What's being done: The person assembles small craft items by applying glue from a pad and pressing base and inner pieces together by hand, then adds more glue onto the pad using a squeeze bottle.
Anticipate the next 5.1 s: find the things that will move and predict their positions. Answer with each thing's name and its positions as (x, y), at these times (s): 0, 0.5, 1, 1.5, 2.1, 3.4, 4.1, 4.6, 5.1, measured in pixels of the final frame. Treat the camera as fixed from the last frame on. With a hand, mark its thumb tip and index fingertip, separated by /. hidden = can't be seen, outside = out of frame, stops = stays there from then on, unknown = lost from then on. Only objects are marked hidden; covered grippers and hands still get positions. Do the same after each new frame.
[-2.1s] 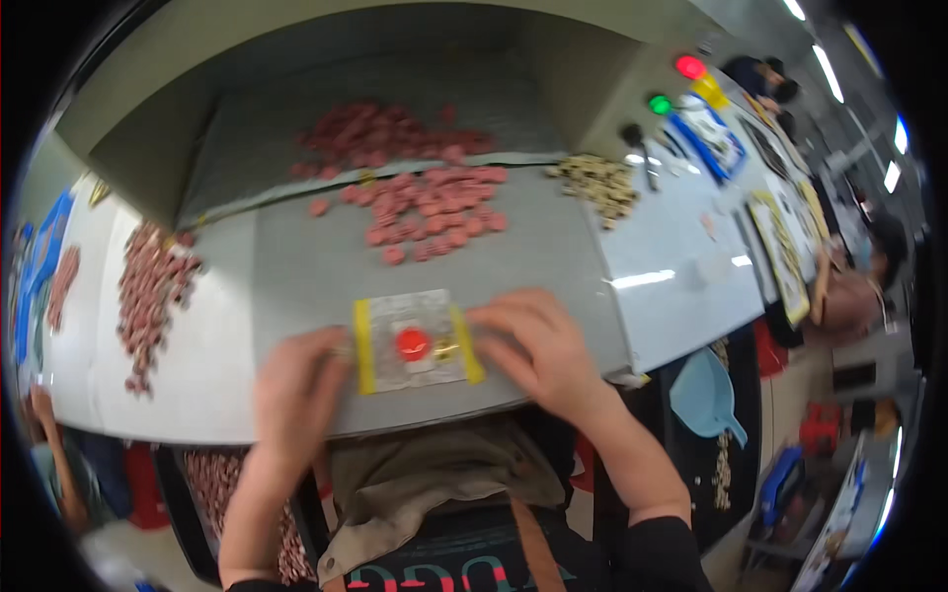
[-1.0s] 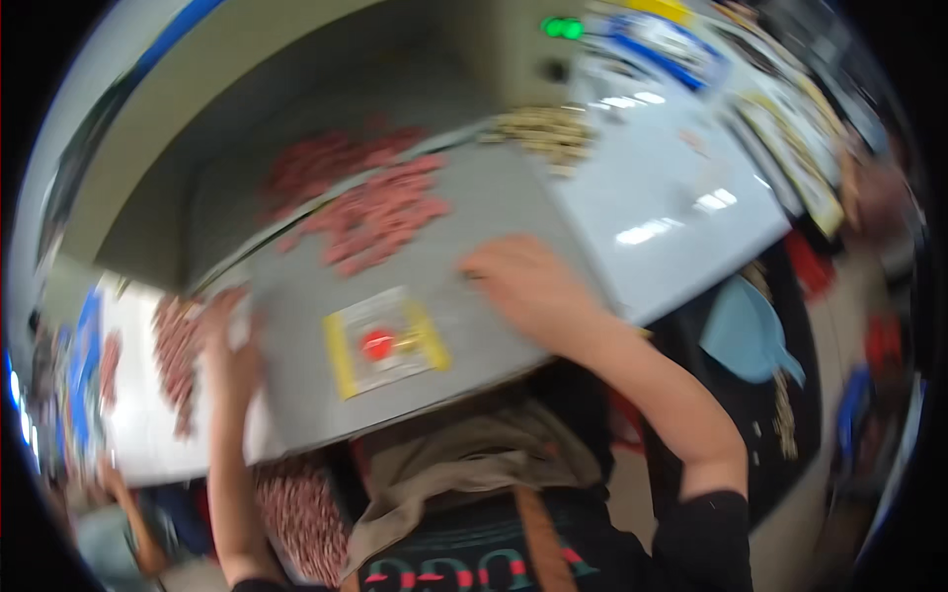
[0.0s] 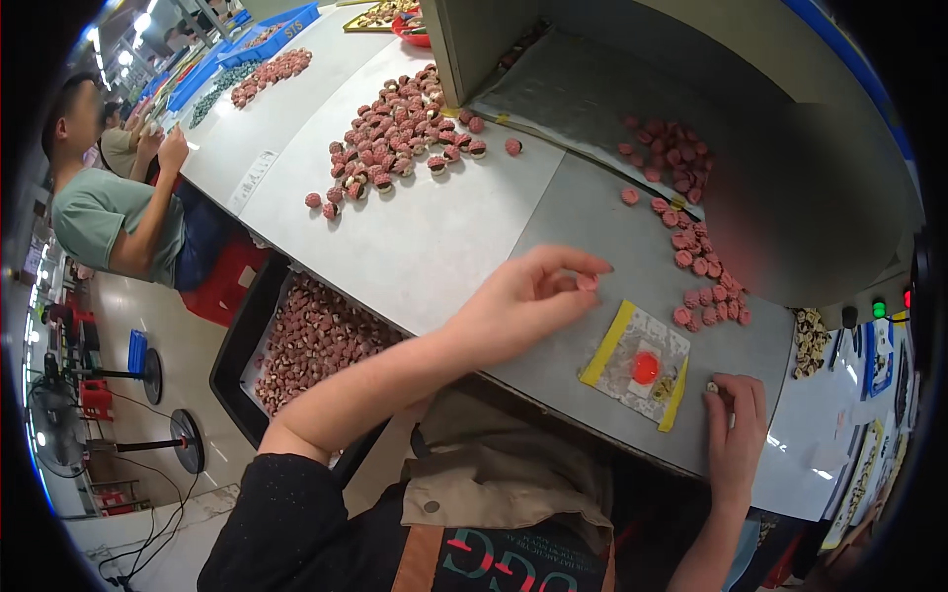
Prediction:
pink textured cap: (587, 281) (636, 349) (627, 350) (630, 353) (642, 368) (635, 379) hidden hidden hidden
cream and brown figure head: (713, 386) (691, 384) (647, 368) (651, 365) (643, 379) (635, 388) hidden hidden hidden
left hand: (592, 298)/(601, 275) (628, 345)/(647, 336) (615, 342)/(640, 331) (617, 345)/(640, 334) (620, 377)/(641, 352) (621, 390)/(643, 354) (631, 206)/(630, 189) (618, 291)/(630, 281) (662, 371)/(677, 366)
right hand: (720, 398)/(724, 383) (697, 397)/(700, 375) (654, 383)/(658, 359) (660, 381)/(663, 362) (640, 387)/(655, 368) (654, 409)/(663, 387) (791, 368)/(798, 360) (776, 390)/(785, 378) (723, 407)/(733, 394)

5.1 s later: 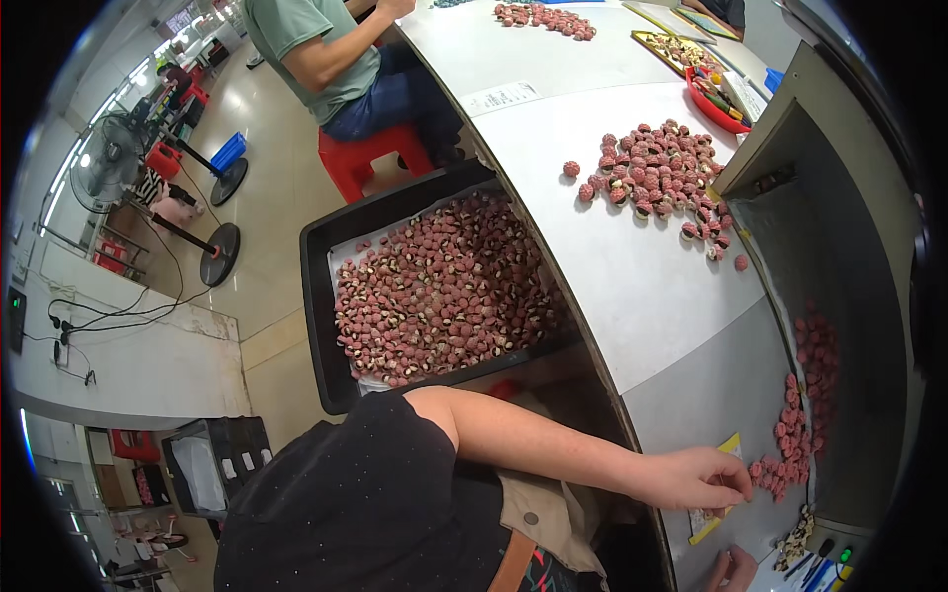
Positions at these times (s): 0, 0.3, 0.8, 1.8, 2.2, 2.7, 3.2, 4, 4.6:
pink textured cap: hidden hidden hidden (780, 473) (781, 459) (778, 475) (773, 497) (761, 512) (758, 447)
cream and brown figure head: hidden (730, 550) (730, 541) (720, 500) (720, 484) (740, 502) (726, 506) (716, 510) (722, 425)
left hand: (736, 499)/(739, 502) (737, 499)/(741, 504) (736, 496)/(740, 500) (736, 465)/(750, 461) (735, 453)/(748, 456) (732, 473)/(741, 472) (711, 494)/(730, 493) (707, 515)/(735, 486) (712, 419)/(730, 411)
right hand: (723, 553)/(733, 549) (723, 552)/(732, 544) (728, 545)/(738, 539) (717, 513)/(733, 501) (713, 499)/(728, 488) (738, 509)/(747, 495) (717, 509)/(732, 503) (693, 510)/(729, 502) (705, 526)/(732, 518)

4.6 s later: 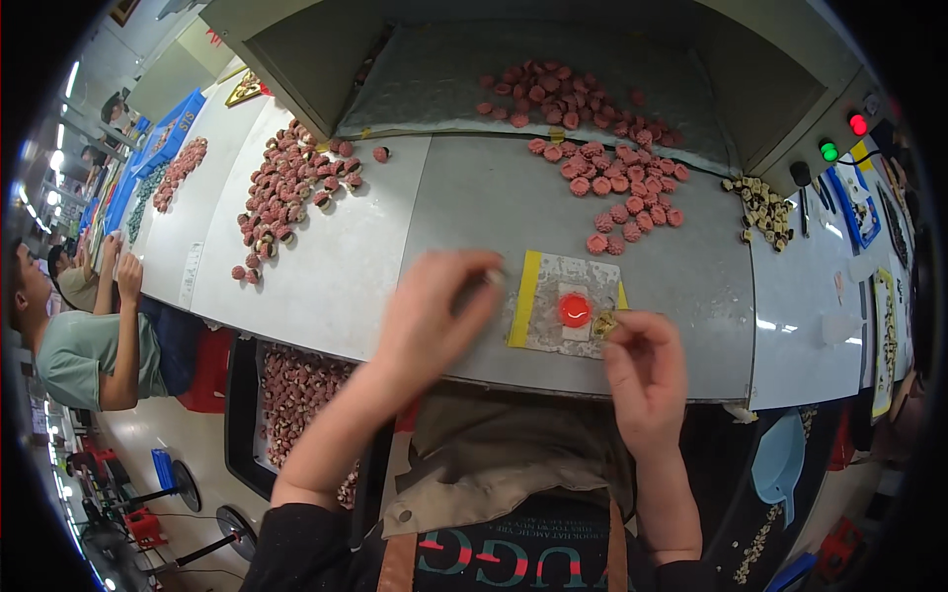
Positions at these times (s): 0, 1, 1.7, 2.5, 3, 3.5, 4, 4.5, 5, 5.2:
left hand: (481, 286)/(486, 261) (605, 347)/(601, 330) (616, 368)/(612, 358) (627, 332)/(629, 386) (601, 421)/(598, 411) unknown
right hand: (598, 352)/(614, 316) (639, 326)/(638, 306) (660, 354)/(679, 337) (637, 380)/(637, 368) (708, 326)/(733, 308) (446, 444)/(411, 407) (373, 509)/(365, 490) (375, 522)/(376, 498) (387, 547)/(375, 522) (367, 556)/(348, 527)

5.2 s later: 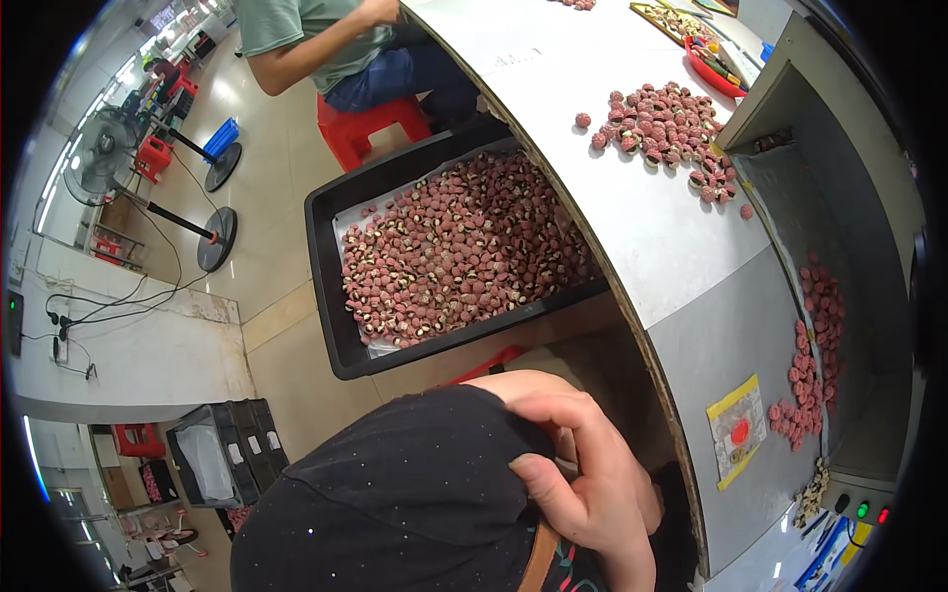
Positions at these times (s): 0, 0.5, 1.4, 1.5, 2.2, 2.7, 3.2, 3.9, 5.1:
pink textured cap: hidden hidden hidden hidden hidden hidden hidden (759, 381) (756, 407)
cream and brown figure head: hidden hidden hidden hidden hidden (815, 489) (791, 480) (762, 481) (758, 485)
right hand: (511, 457)/(536, 419) (511, 497)/(532, 443) (676, 526)/(697, 503) (698, 547)/(720, 526) unknown

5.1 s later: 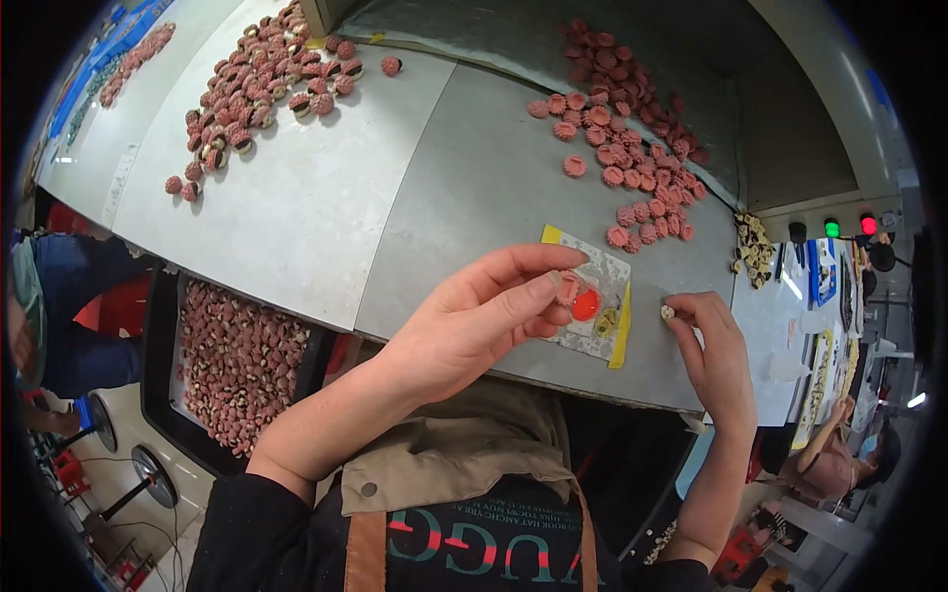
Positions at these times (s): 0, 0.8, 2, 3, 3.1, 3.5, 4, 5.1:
pink textured cap: (567, 289) (572, 289) (574, 288) (588, 302) (592, 312) (593, 346) (584, 339) hidden
cream and brown figure head: (668, 312) (589, 302) (598, 308) (595, 312) (599, 324) (599, 352) (587, 346) hidden
left hand: (546, 283)/(576, 257) (550, 282)/(573, 263) (557, 286)/(572, 262) (576, 319)/(584, 288) (577, 327)/(586, 291) (588, 369)/(597, 296) (587, 359)/(600, 303) (575, 173)/(580, 155)
right hand: (679, 322)/(679, 304) (603, 314)/(603, 292) (616, 319)/(616, 295) (591, 328)/(606, 302) (595, 336)/(615, 305) (578, 355)/(602, 324) (580, 355)/(600, 325) (654, 327)/(662, 307)

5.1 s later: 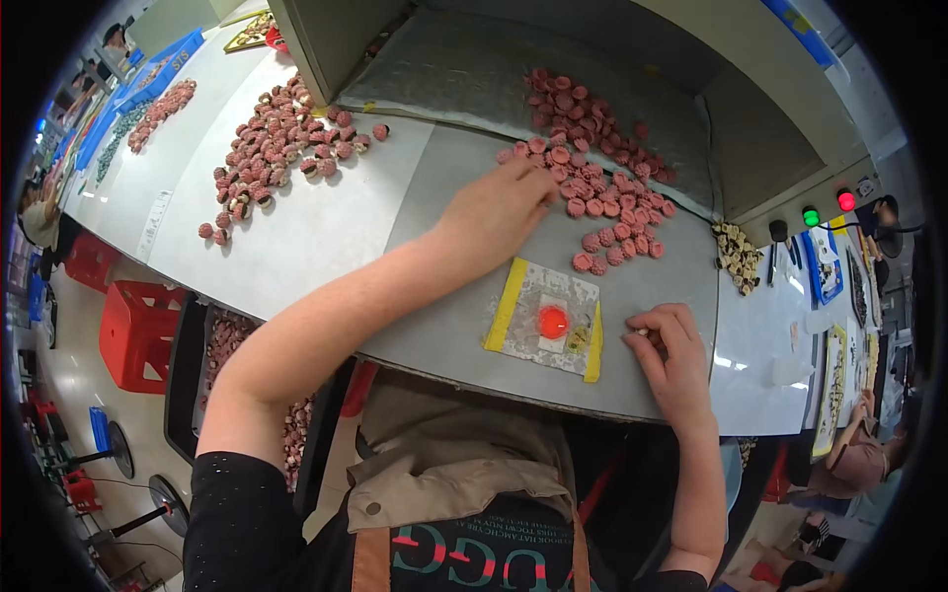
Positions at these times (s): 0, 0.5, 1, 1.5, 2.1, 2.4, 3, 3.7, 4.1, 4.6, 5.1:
pink textured cap: hidden (526, 302) (528, 308) (527, 298) (538, 314) (545, 328) (562, 361) hidden hidden hidden hidden
cream and brown figure head: (640, 332) (645, 328) (556, 320) (556, 326) (547, 323) (547, 339) (564, 370) hidden hidden hidden hidden
left hand: (542, 210)/(546, 194) (518, 303)/(528, 285) (512, 308)/(535, 289) (508, 298)/(534, 280) (524, 315)/(547, 306) (527, 327)/(542, 303) (560, 387)/(566, 320) (456, 226)/(463, 204) (401, 167)/(412, 134) (523, 210)/(532, 196) (523, 293)/(544, 282)
right hand: (634, 345)/(640, 324) (656, 340)/(659, 322) (574, 336)/(570, 314) (575, 335)/(569, 315) (554, 334)/(552, 311) (553, 351)/(560, 320) (563, 380)/(569, 350) (626, 380)/(633, 355) (701, 367)/(705, 350) (718, 278)/(723, 269) (672, 337)/(681, 319)

